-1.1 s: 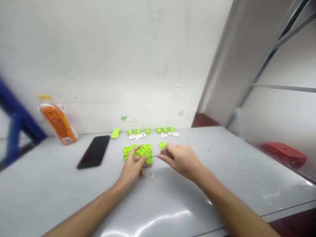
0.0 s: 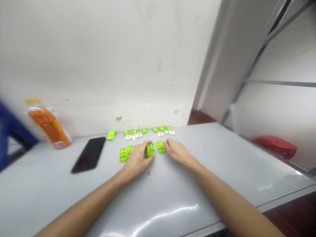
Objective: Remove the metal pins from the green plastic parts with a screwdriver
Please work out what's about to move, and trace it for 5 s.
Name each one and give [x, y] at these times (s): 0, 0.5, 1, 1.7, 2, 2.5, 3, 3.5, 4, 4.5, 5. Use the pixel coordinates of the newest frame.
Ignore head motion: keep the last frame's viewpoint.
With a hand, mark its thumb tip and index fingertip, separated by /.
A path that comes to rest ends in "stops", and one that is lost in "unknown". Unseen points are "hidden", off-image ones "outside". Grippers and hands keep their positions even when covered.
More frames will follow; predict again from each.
small screwdriver: [167, 143] [169, 147] [172, 155] stops
green plastic part: [160, 147] [160, 147] [160, 148] [135, 152] [135, 155] [138, 157] [143, 159] [144, 160] [143, 160] [143, 161] [136, 157]
small metal pin: [149, 174] [149, 174] [149, 174] [151, 166] [152, 163] [153, 157] [151, 154] [148, 158] [147, 159] hidden hidden
left hand: [152, 156]/[153, 143] [156, 149]/[154, 144] [140, 154]/[142, 152] [140, 152]/[134, 141] [141, 152]/[136, 143] [144, 155]/[139, 145] [148, 161]/[143, 147] [150, 163]/[144, 149] [150, 164]/[145, 151] [150, 161]/[142, 147] [142, 153]/[136, 145]
right hand: [165, 143]/[168, 149] [172, 148]/[172, 150] [161, 154]/[157, 140] [149, 178]/[149, 174] [150, 179]/[150, 181] [155, 156]/[153, 160] [153, 154]/[150, 155] [151, 160]/[149, 160] [149, 160]/[149, 161] [149, 156]/[152, 155] [148, 177]/[146, 176]

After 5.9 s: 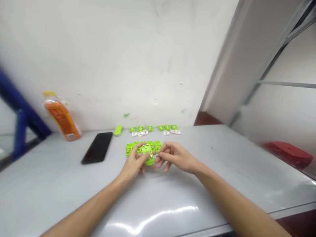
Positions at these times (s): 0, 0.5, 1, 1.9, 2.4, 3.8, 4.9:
small screwdriver: [179, 154] [179, 154] [179, 154] [179, 154] [179, 154] [168, 153] [163, 153]
green plastic part: [148, 155] [149, 156] [149, 157] [156, 157] [155, 157] [153, 163] [153, 162]
left hand: [151, 152]/[147, 143] [153, 153]/[147, 144] [153, 154]/[149, 145] [159, 161]/[155, 144] [159, 160]/[154, 144] [152, 163]/[153, 151] [152, 161]/[152, 150]
right hand: [159, 153]/[161, 155] [159, 156]/[158, 154] [159, 154]/[154, 156] [160, 156]/[156, 159] [158, 158]/[155, 161] [170, 148]/[168, 150] [168, 153]/[160, 138]

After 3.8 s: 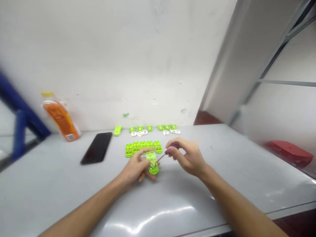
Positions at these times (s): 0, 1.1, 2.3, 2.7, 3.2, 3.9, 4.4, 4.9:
green plastic part: [153, 163] [153, 162] [152, 159] [152, 157] [152, 157] [152, 156] [150, 154] [148, 152]
left hand: [152, 163]/[153, 151] [152, 161]/[151, 150] [153, 157]/[151, 148] [153, 156]/[148, 146] [154, 155]/[149, 146] [153, 155]/[147, 145] [151, 153]/[144, 143] [148, 152]/[144, 141]
right hand: [169, 148]/[167, 150] [167, 153]/[159, 138] [164, 151]/[161, 139] [164, 149]/[160, 139] [164, 152]/[160, 143] [164, 153]/[162, 146] [166, 150]/[163, 147] [164, 151]/[162, 150]

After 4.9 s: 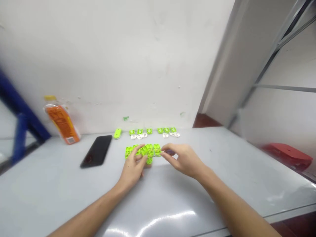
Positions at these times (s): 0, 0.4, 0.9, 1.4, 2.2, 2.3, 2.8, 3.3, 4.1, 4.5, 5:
small screwdriver: [163, 153] [162, 145] [162, 159] [172, 149] [142, 136] [141, 135] [132, 143] [133, 144] [128, 142] stops
green plastic part: [148, 155] [150, 158] [154, 161] [166, 148] [155, 150] stops
left hand: [148, 155]/[143, 144] [149, 154]/[145, 146] [152, 156]/[150, 151] [138, 153]/[136, 140] [132, 160]/[131, 141] stops
right hand: [164, 154]/[161, 153] [169, 146]/[163, 145] [153, 174]/[150, 151] [165, 153]/[166, 141] [143, 139]/[143, 140] [142, 138]/[140, 139] [132, 142]/[135, 146] [131, 143]/[135, 147] [125, 141]/[125, 136] [126, 142]/[127, 137] [125, 140]/[129, 138]

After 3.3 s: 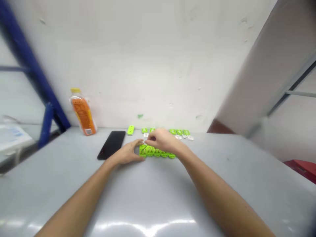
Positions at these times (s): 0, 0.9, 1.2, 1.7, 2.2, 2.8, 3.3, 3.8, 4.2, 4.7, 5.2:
right hand: [147, 141]/[150, 146] [142, 139]/[141, 133] [143, 140]/[144, 135] [142, 138]/[145, 136] [144, 141]/[142, 133] [147, 137]/[146, 135] [144, 136]/[149, 137] [147, 141]/[144, 136] [146, 138]/[146, 135] [145, 138]/[148, 136] [148, 138]/[146, 133]

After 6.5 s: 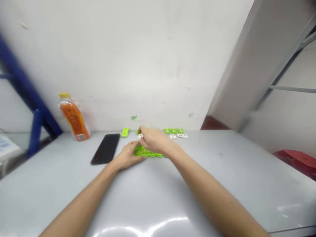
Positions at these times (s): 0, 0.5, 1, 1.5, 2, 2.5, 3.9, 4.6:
small screwdriver: [142, 143] [144, 143] [144, 141] [148, 142] stops
right hand: [143, 139]/[142, 135] [141, 137]/[144, 136] [144, 137]/[143, 134] [149, 137]/[146, 133] [147, 137]/[148, 137] [149, 140]/[147, 139] [144, 136]/[148, 136] [146, 138]/[146, 134]

